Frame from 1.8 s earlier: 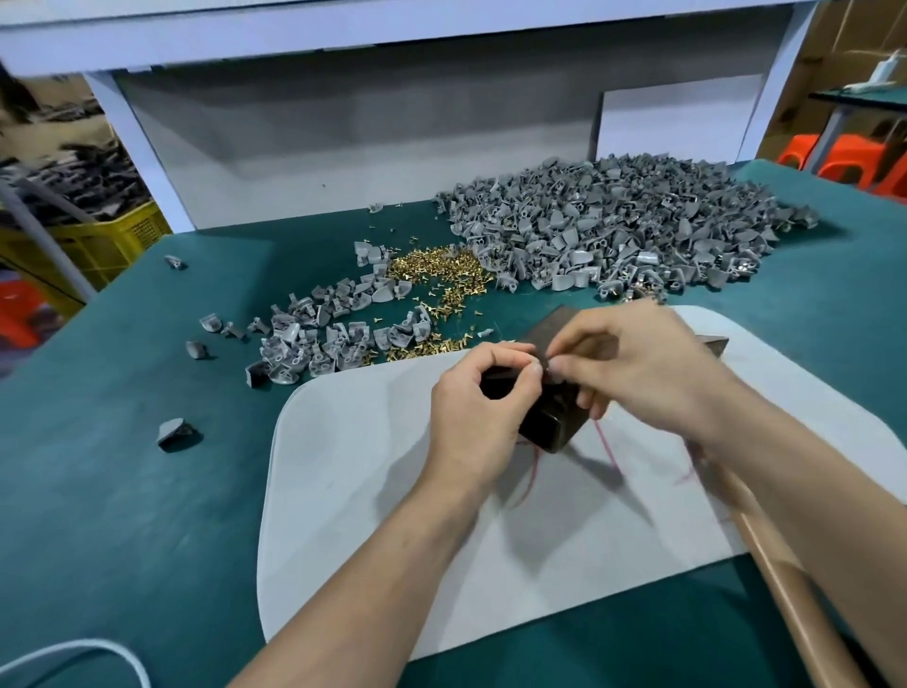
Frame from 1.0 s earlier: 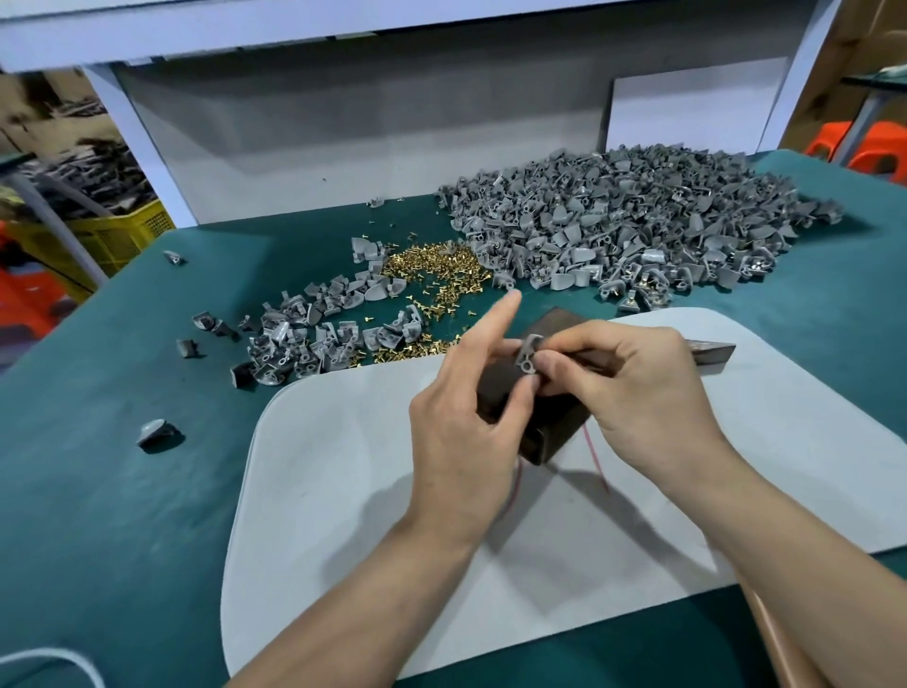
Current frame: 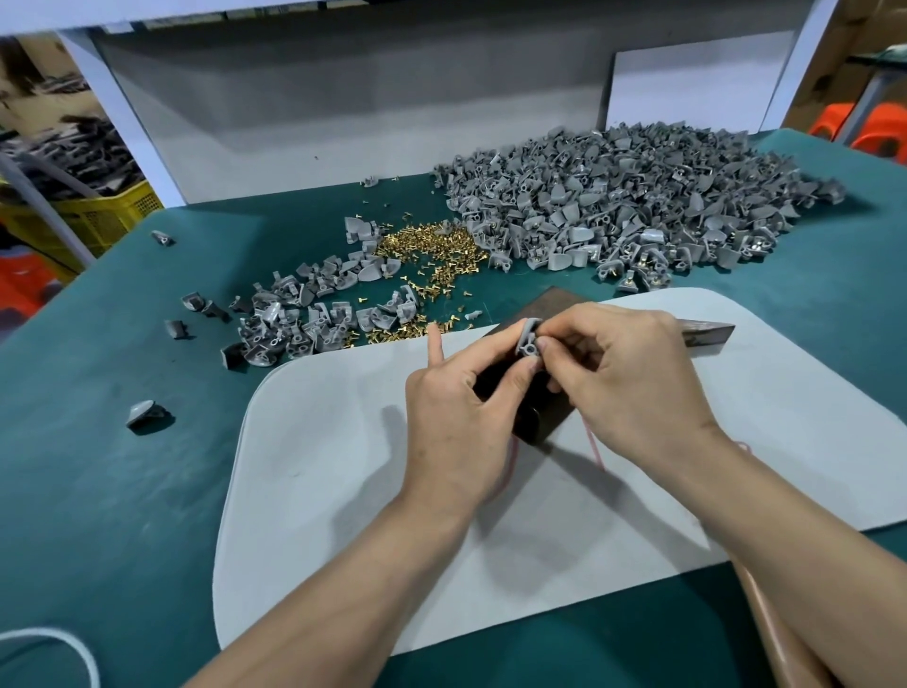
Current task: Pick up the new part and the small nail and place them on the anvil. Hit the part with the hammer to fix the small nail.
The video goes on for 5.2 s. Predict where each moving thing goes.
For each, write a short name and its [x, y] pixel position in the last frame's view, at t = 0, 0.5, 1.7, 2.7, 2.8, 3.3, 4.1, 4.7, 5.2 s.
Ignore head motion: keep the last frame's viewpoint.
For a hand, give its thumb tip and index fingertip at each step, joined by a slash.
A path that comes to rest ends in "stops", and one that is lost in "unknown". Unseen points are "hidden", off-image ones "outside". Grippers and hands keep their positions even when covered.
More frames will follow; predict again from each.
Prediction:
wooden-handled hammer: [754, 596] [754, 596] [754, 596] [754, 596] [754, 596] [754, 596] [754, 596] [834, 503] [776, 542]
small grey plastic part with brass nail: [529, 339] [527, 337] [529, 337] [529, 339] [523, 331] [526, 335] [525, 339] [536, 359] [536, 357]
left hand: [537, 356]/[540, 316] [539, 353]/[541, 317] [533, 358]/[531, 317] [533, 353]/[536, 310] [532, 347]/[535, 300] [519, 343]/[528, 316] [524, 345]/[525, 339] [526, 353]/[538, 344] [523, 355]/[530, 348]
right hand: [539, 338]/[531, 343] [541, 336]/[534, 339] [540, 340]/[541, 336] [539, 343]/[536, 343] [533, 342]/[533, 340] [527, 352]/[520, 311] [641, 291]/[656, 308] [686, 335]/[691, 326] [574, 299]/[600, 368]

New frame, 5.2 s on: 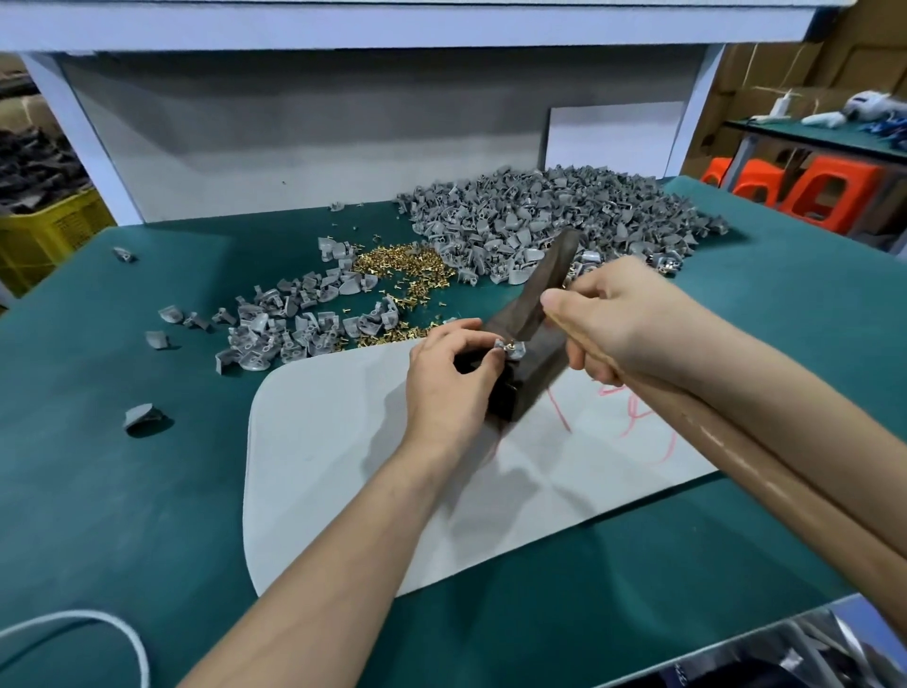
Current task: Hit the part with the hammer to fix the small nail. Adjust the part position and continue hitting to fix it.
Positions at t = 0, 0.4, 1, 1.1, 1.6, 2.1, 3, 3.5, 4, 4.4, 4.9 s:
wooden-handled hammer: [694, 423] [683, 426] [700, 411] [701, 414] [667, 437] [672, 447] stops
left hand: [500, 349]/[507, 341] [500, 346]/[506, 344] [499, 352]/[507, 346] [496, 350]/[505, 346] [505, 346]/[509, 354] [501, 345]/[507, 347] [494, 337]/[498, 339] [505, 352]/[510, 305] [515, 353]/[511, 305] [510, 352]/[508, 308] [515, 359]/[521, 311]
right hand: [545, 297]/[568, 348] [530, 290]/[554, 337] [541, 287]/[564, 324] [543, 267]/[571, 316] [610, 311]/[639, 329] [505, 345]/[494, 341] [498, 353]/[497, 354] [511, 347]/[511, 343] [512, 338]/[516, 336] [516, 356]/[506, 347] [508, 346]/[508, 346]

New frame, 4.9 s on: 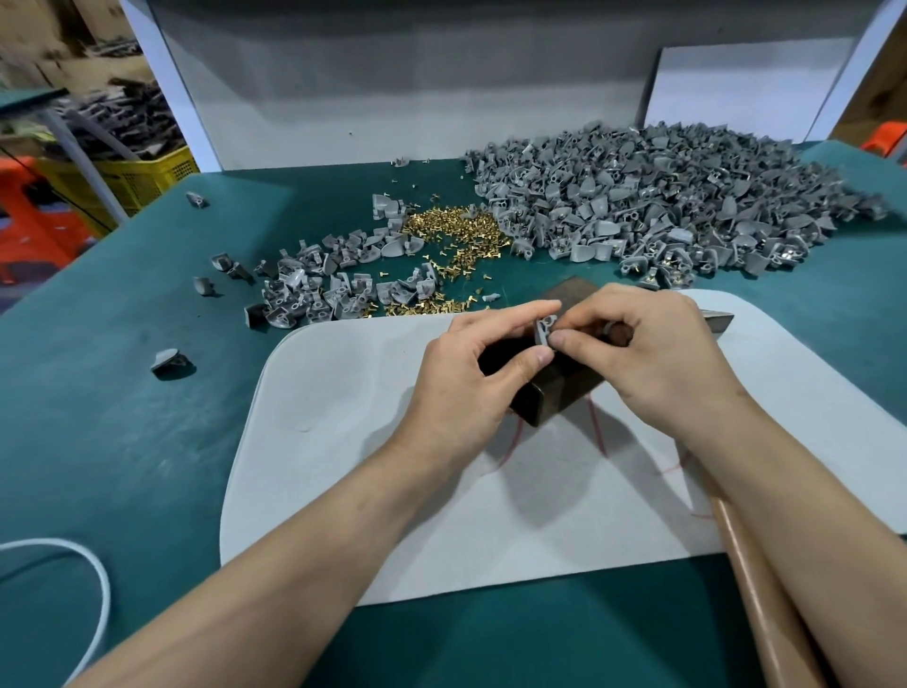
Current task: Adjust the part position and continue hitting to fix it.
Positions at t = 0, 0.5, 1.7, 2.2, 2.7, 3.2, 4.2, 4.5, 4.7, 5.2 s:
wooden-handled hammer: [726, 514] [726, 514] [726, 514] [725, 486] [855, 443] [783, 480] [772, 458] [793, 473] [711, 501] [697, 487]
left hand: [550, 352]/[562, 295] [549, 354]/[555, 302] [543, 346]/[554, 322] [540, 338]/[546, 321] [536, 337]/[545, 321] [529, 338]/[533, 332] [528, 338]/[533, 334] [532, 338]/[534, 339] [531, 337]/[532, 337] [529, 336]/[532, 328]
right hand: [544, 335]/[544, 336] [541, 336]/[548, 338] [543, 331]/[545, 338] [659, 337]/[709, 365] [721, 325]/[742, 315] [596, 271]/[612, 330] [569, 259]/[592, 320] [698, 275]/[684, 318] [678, 310]/[723, 329] [531, 321]/[539, 323]

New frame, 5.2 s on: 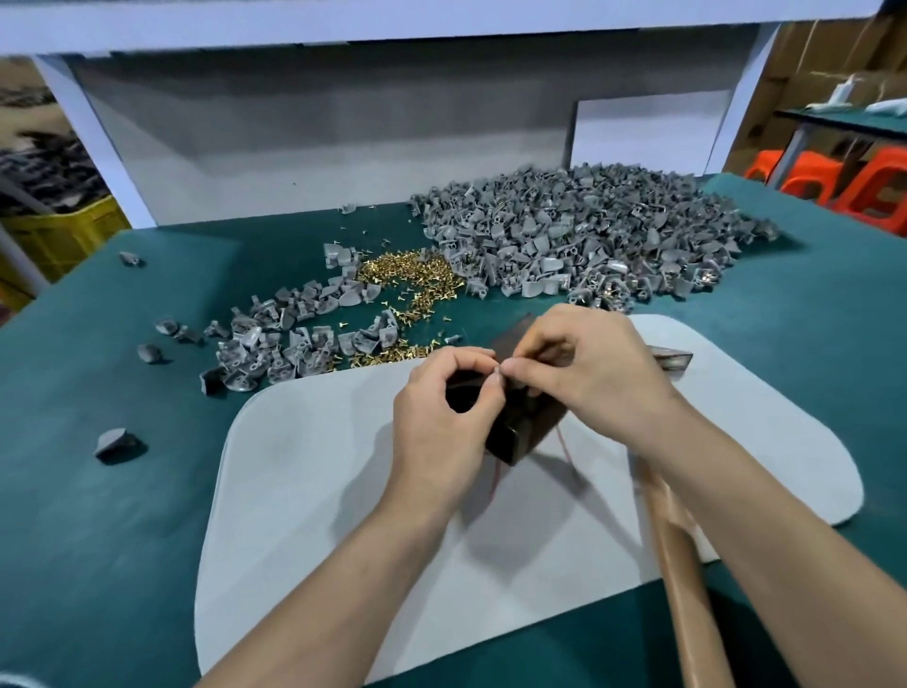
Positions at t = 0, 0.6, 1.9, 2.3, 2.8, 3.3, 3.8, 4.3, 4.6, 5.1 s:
wooden-handled hammer: [666, 511] [666, 511] [666, 511] [666, 511] [666, 511] [665, 500] [753, 497] [685, 498] [657, 524] [687, 499]
small grey plastic part with brass nail: [500, 370] [497, 374] [506, 357] [510, 357] [508, 357] [486, 357] [505, 372] stops
left hand: [496, 378]/[499, 371] [507, 383]/[509, 372] [514, 371]/[513, 325] [518, 372]/[519, 323] [520, 375]/[517, 332] [504, 372]/[479, 352] [509, 373]/[494, 379] [496, 371]/[497, 372] stops
right hand: [497, 364]/[504, 365] [503, 356]/[512, 365] [509, 366]/[511, 365] [516, 367]/[519, 374] [515, 369]/[520, 376] [609, 368]/[645, 388] [680, 347]/[699, 344] [532, 325]/[543, 368] [525, 314]/[536, 360] [527, 282]/[551, 333]

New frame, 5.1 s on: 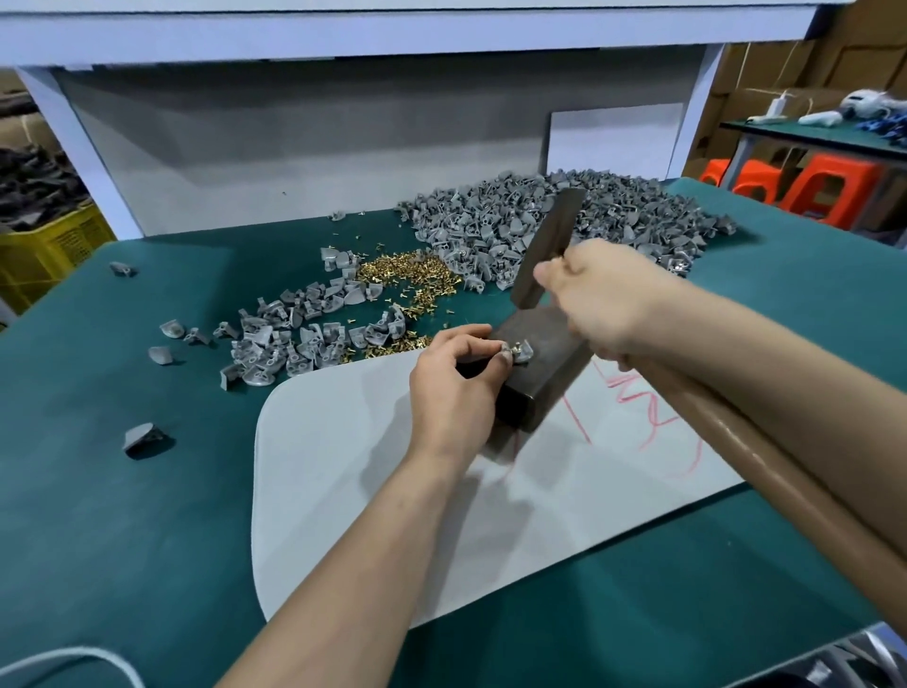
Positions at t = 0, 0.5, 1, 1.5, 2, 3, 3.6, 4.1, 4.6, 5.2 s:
wooden-handled hammer: [701, 411] [706, 432] [684, 452] stops
small grey plastic part with brass nail: [519, 352] [520, 351] [512, 348] [515, 341] [513, 327] [507, 317] [518, 321] [519, 323] [511, 329] [515, 336]
left hand: [505, 353]/[510, 352] [511, 352]/[517, 355] [511, 356]/[518, 354] [517, 349]/[515, 348] [518, 355]/[520, 339] [517, 338]/[497, 288] [518, 341]/[505, 312] [524, 337]/[511, 315] [504, 341]/[502, 295] [516, 348]/[529, 318]
right hand: [536, 265]/[562, 307] [631, 311]/[629, 337] [521, 351]/[511, 348] [515, 340]/[519, 337] [516, 335]/[519, 334] [527, 325]/[523, 308] [534, 330]/[532, 311] [517, 333]/[524, 328] [517, 340]/[520, 323] [522, 341]/[521, 336]

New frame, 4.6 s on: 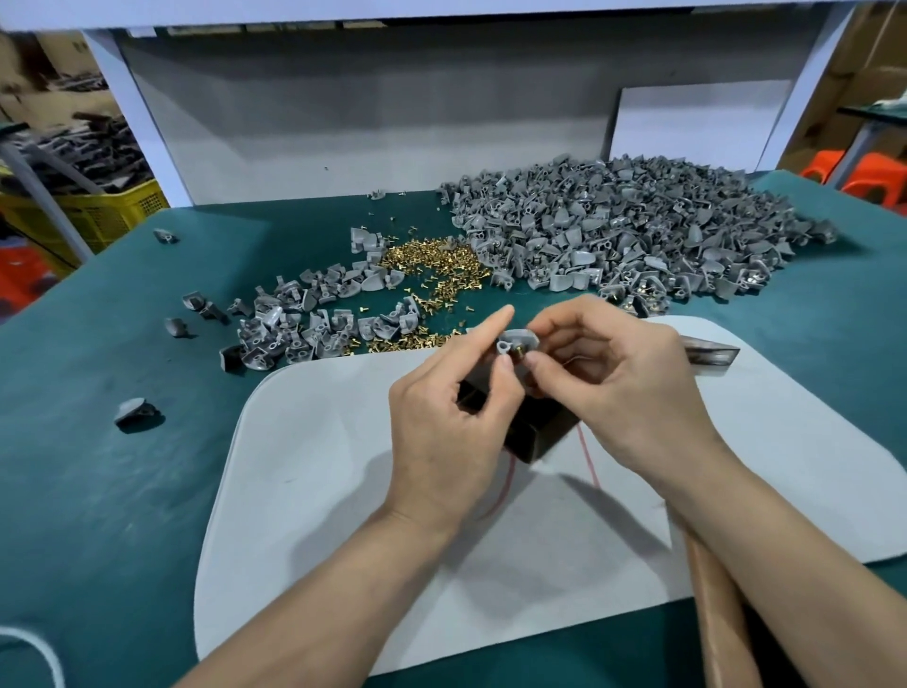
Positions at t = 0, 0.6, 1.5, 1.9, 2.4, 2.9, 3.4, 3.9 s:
wooden-handled hammer: [701, 553] [701, 553] [710, 511] [810, 466] [721, 493] [729, 455] [741, 442] [744, 457]
small grey plastic part with brass nail: [516, 343] [519, 352] [526, 372] stops
left hand: [506, 356]/[511, 302] [520, 366]/[538, 333] [515, 361]/[535, 364] [516, 366]/[525, 346] [509, 371]/[523, 365] [513, 366]/[523, 367] [518, 373]/[524, 373] [513, 366]/[520, 383]
right hand: [522, 358]/[525, 338] [530, 358]/[528, 352] [652, 373]/[696, 386] [646, 307]/[648, 333] [578, 306]/[601, 359] [559, 273]/[598, 327] [576, 248]/[607, 301] [656, 330]/[651, 361]

